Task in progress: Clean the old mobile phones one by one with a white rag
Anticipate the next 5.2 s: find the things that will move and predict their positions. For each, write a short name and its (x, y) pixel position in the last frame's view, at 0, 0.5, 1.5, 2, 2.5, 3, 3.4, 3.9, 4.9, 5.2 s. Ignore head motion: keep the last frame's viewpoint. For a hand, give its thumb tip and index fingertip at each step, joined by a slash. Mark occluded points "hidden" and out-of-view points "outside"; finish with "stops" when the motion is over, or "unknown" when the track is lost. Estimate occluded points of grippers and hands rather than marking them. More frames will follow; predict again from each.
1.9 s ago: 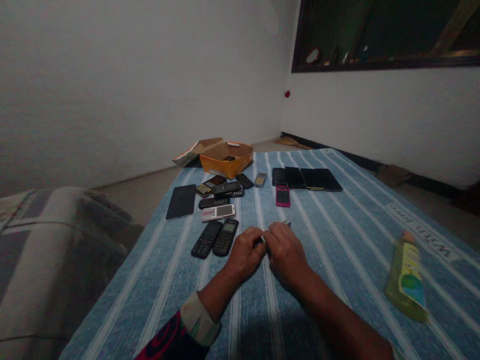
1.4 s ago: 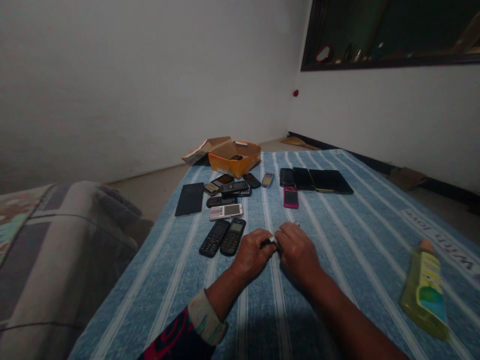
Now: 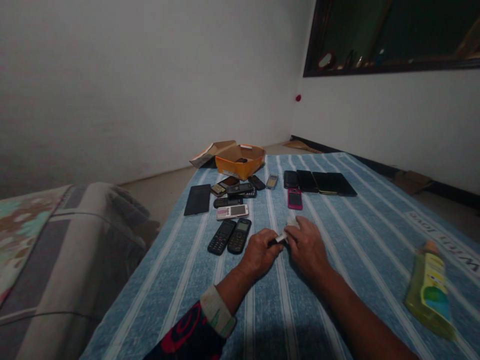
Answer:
black and silver keypad phone: (282, 238) (275, 240) (273, 240) (274, 239) (273, 240) (272, 240) (272, 241) (271, 240) (272, 240) (281, 237)
right hand: (291, 234)/(286, 232) (286, 243)/(275, 239) (284, 245)/(274, 238) (286, 243)/(277, 238) (285, 245)/(274, 238) (281, 247)/(271, 238) (282, 248)/(273, 242) (282, 248)/(273, 243) (282, 249)/(271, 241) (295, 236)/(287, 234)

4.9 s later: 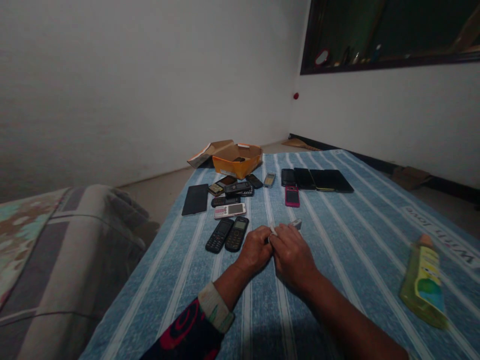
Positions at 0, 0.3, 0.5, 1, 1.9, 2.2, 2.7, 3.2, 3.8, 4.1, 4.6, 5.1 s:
black and silver keypad phone: (269, 238) (278, 235) (281, 234) (277, 235) (281, 233) (275, 236) (269, 237) (281, 232) (282, 233) (281, 232) (269, 242) (270, 238)
white rag: (293, 225) (287, 225) (292, 223) (284, 222) (291, 223) (282, 224) (294, 224) (290, 225) (296, 228) (294, 225) (270, 232) (274, 230)
right hand: (278, 246)/(268, 239) (291, 233)/(284, 231) (296, 228)/(289, 230) (285, 235)/(278, 231) (293, 229)/(286, 228) (283, 236)/(278, 238) (276, 242)/(270, 240) (295, 228)/(286, 229) (299, 219)/(295, 214) (299, 218)/(293, 212) (278, 242)/(264, 231) (284, 236)/(268, 228)

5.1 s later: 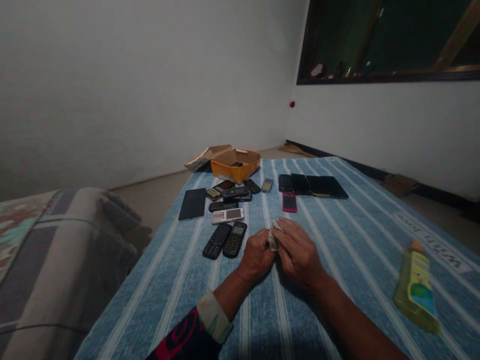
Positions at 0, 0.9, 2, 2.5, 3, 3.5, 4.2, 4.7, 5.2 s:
black and silver keypad phone: (269, 244) (277, 236) (277, 234) (278, 235) (280, 235) (279, 236) (281, 237) (285, 241) (283, 240)
white rag: (274, 236) (284, 235) (288, 241) (288, 246) (289, 244) (286, 248) (288, 249) (285, 236) (287, 246)
left hand: (278, 244)/(276, 249) (279, 243)/(278, 248) (278, 244)/(274, 250) (279, 245)/(282, 239) (279, 243)/(283, 237) (280, 243)/(283, 238) (279, 243)/(282, 237) (277, 244)/(285, 231) (275, 241)/(282, 232)
right hand: (283, 242)/(268, 233) (292, 234)/(278, 226) (288, 231)/(280, 226) (290, 237)/(278, 231) (290, 236)/(280, 231) (288, 238)/(277, 233) (288, 236)/(278, 232) (288, 234)/(282, 228) (287, 234)/(280, 228)

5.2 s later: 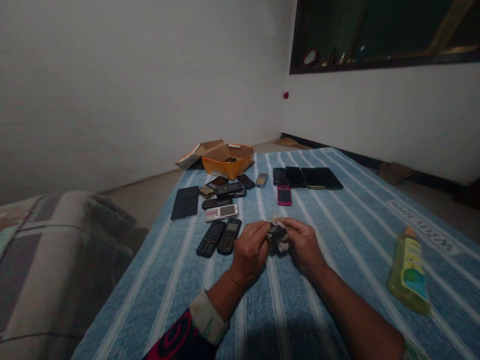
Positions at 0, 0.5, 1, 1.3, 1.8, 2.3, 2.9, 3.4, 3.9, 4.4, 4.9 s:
black and silver keypad phone: (277, 235) (266, 224) (260, 226) (260, 224) (259, 225) (263, 226) (269, 232) (262, 235) (269, 234) (268, 234) (275, 231)
white rag: (281, 241) (279, 242) (277, 243) (275, 242) (276, 239) (276, 237) (283, 226) (273, 231) (281, 227) (278, 227) (294, 222)
left hand: (268, 236)/(275, 227) (269, 233)/(269, 233) (267, 228)/(265, 225) (266, 227)/(265, 224) (265, 225)/(263, 222) (269, 228)/(266, 225) (270, 239)/(269, 235) stops
right hand: (280, 229)/(273, 223) (278, 230)/(272, 224) (276, 232)/(269, 227) (274, 234)/(267, 226) (273, 238)/(268, 226) (275, 241)/(271, 226) (290, 233)/(278, 225) (273, 238)/(270, 220) (283, 232)/(273, 231) (281, 232)/(272, 229) (299, 221)/(292, 204)

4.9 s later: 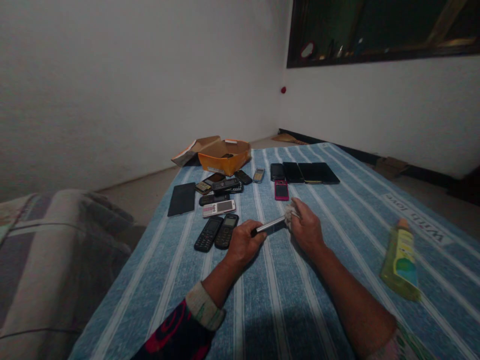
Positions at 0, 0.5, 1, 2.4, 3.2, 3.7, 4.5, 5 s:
black and silver keypad phone: (271, 226) (259, 230) (258, 230) (268, 219) (267, 217) (270, 212) (268, 210) (265, 209)
white rag: (290, 217) (264, 223) (274, 221) (279, 223) (276, 214) (279, 222) (275, 225) (272, 229)
left hand: (264, 235)/(265, 233) (264, 233)/(266, 233) (262, 234)/(267, 230) (270, 223)/(270, 225) (270, 219)/(272, 217) (269, 220)/(269, 216) (270, 217)/(269, 213) (268, 215)/(266, 210)
right hand: (295, 216)/(288, 199) (268, 232)/(259, 231) (268, 232)/(257, 230) (282, 216)/(274, 209) (282, 217)/(269, 206) (283, 213)/(274, 205) (278, 218)/(267, 208) (275, 221)/(265, 212)

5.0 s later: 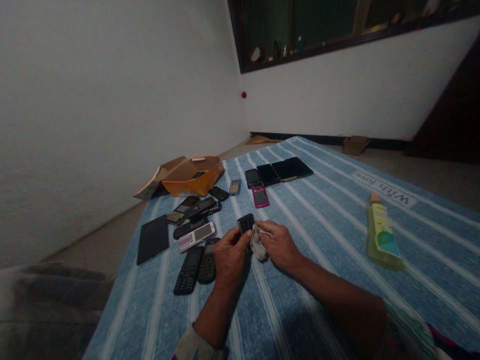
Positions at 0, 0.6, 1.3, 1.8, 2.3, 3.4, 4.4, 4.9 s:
black and silver keypad phone: (247, 225) (254, 242) (249, 253) (249, 254) (248, 253) (254, 246) (250, 253) (249, 254)
white rag: (259, 244) (267, 233) (249, 242) stops
left hand: (250, 232)/(249, 226) (250, 235)/(254, 238) (253, 257)/(246, 235) stops
right hand: (260, 235)/(247, 228) (269, 225)/(261, 215) (255, 242)/(246, 242) (263, 244)/(248, 239) (253, 247)/(247, 242) (257, 260)/(248, 253) (264, 254)/(252, 250) (260, 253)/(252, 245)

